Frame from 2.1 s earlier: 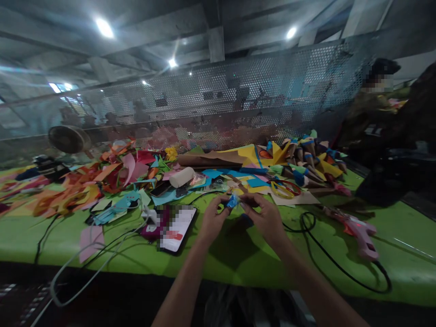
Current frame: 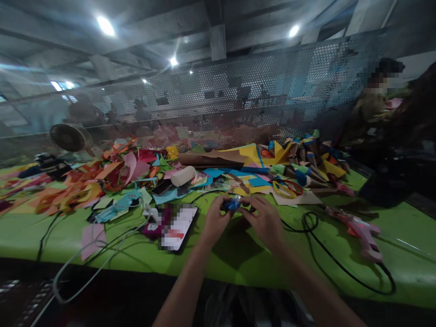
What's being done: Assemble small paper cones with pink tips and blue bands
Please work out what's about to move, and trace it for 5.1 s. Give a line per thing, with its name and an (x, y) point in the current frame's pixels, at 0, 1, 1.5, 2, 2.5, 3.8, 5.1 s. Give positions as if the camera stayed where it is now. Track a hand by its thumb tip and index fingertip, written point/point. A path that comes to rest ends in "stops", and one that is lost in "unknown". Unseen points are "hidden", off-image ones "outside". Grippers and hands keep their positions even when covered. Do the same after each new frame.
brown paper cone with pink tip: (251, 219) (251, 219) (251, 219) (251, 219) (245, 217) (247, 218) (240, 214)
small blue ribbon bundle: (233, 204) (230, 205) (228, 203) (218, 192) (212, 195) stops
left hand: (231, 209)/(232, 201) (235, 207)/(233, 203) (230, 205)/(229, 200) (222, 193)/(221, 185) (246, 203)/(245, 203) (232, 201)/(232, 202) (238, 204)/(239, 202)
right hand: (242, 207)/(238, 202) (243, 208)/(240, 208) (240, 207)/(243, 207) (246, 203)/(248, 202) (250, 209)/(245, 207) (248, 206)/(243, 204) (243, 212)/(238, 206)

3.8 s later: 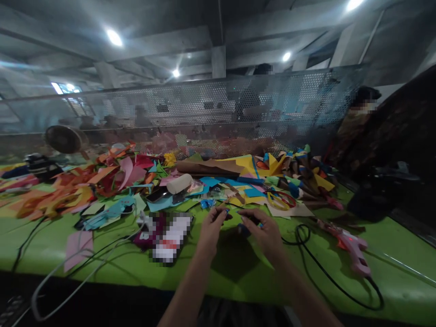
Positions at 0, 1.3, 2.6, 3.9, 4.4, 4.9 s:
brown paper cone with pink tip: (242, 228) (236, 224) (230, 224) (240, 212) (233, 214) (235, 216)
thin blue band strip: (233, 212) hidden hidden (244, 214) (235, 214) (236, 216)
left hand: (227, 211)/(227, 212) (234, 214)/(234, 212) (231, 212)/(230, 214) (239, 217)/(238, 215) (231, 216)/(236, 217) (233, 218)/(232, 217)
right hand: (244, 216)/(239, 214) (238, 222)/(234, 217) (239, 221)/(236, 212) (257, 218)/(256, 216) (259, 215)/(258, 216) (247, 221)/(246, 219)

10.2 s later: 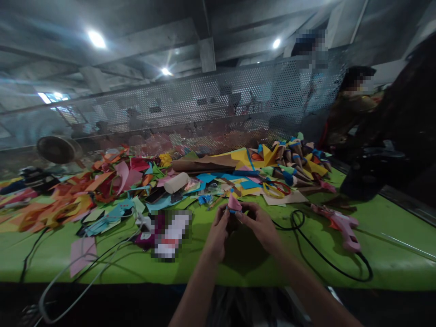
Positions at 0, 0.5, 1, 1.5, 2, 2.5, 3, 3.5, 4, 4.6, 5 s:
right hand: (236, 212)/(237, 206) (237, 212)/(237, 208) (239, 210)/(236, 208) (241, 208)/(240, 204) (239, 226)/(235, 223) (236, 226)/(233, 223) (236, 226)/(234, 223) (238, 226)/(235, 221) (238, 225)/(236, 220) (244, 219)/(242, 214) (244, 219)/(242, 215)

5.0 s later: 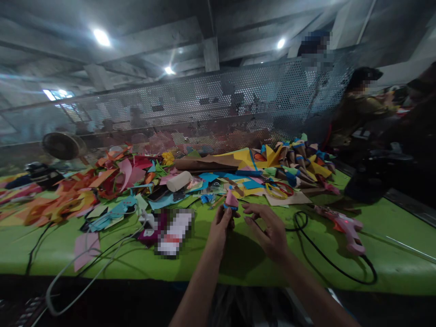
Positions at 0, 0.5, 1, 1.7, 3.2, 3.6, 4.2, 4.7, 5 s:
left hand: (232, 208)/(233, 208) (235, 209)/(230, 201) (237, 211)/(227, 200) (236, 211)/(226, 200) unknown
right hand: (248, 218)/(245, 214) (243, 222)/(240, 217) (239, 225)/(234, 217) stops

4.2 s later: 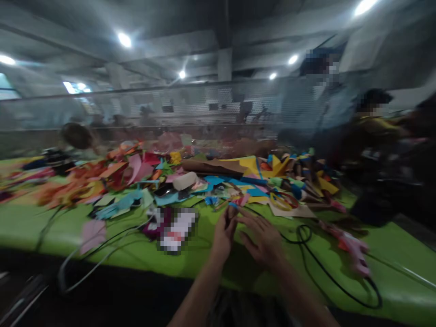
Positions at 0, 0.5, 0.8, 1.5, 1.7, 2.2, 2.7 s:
brown paper cone with pink tip: (234, 207) (234, 206) (234, 206) (236, 208) (236, 207) (235, 209) (244, 215)
thin blue band strip: (233, 206) (232, 205) (232, 206) (234, 208) (234, 207) (234, 212) (242, 218)
left hand: (236, 217)/(233, 208) (236, 215)/(236, 206) (236, 214)/(236, 206) (238, 217)/(233, 208) (237, 217)/(233, 208) (239, 219)/(232, 208) (245, 225)/(239, 216)
right hand: (242, 232)/(234, 222) (239, 232)/(235, 221) (240, 231)/(236, 223) (238, 234)/(233, 225) (244, 230)/(240, 222) (246, 219)/(245, 211) (243, 221)/(242, 211)

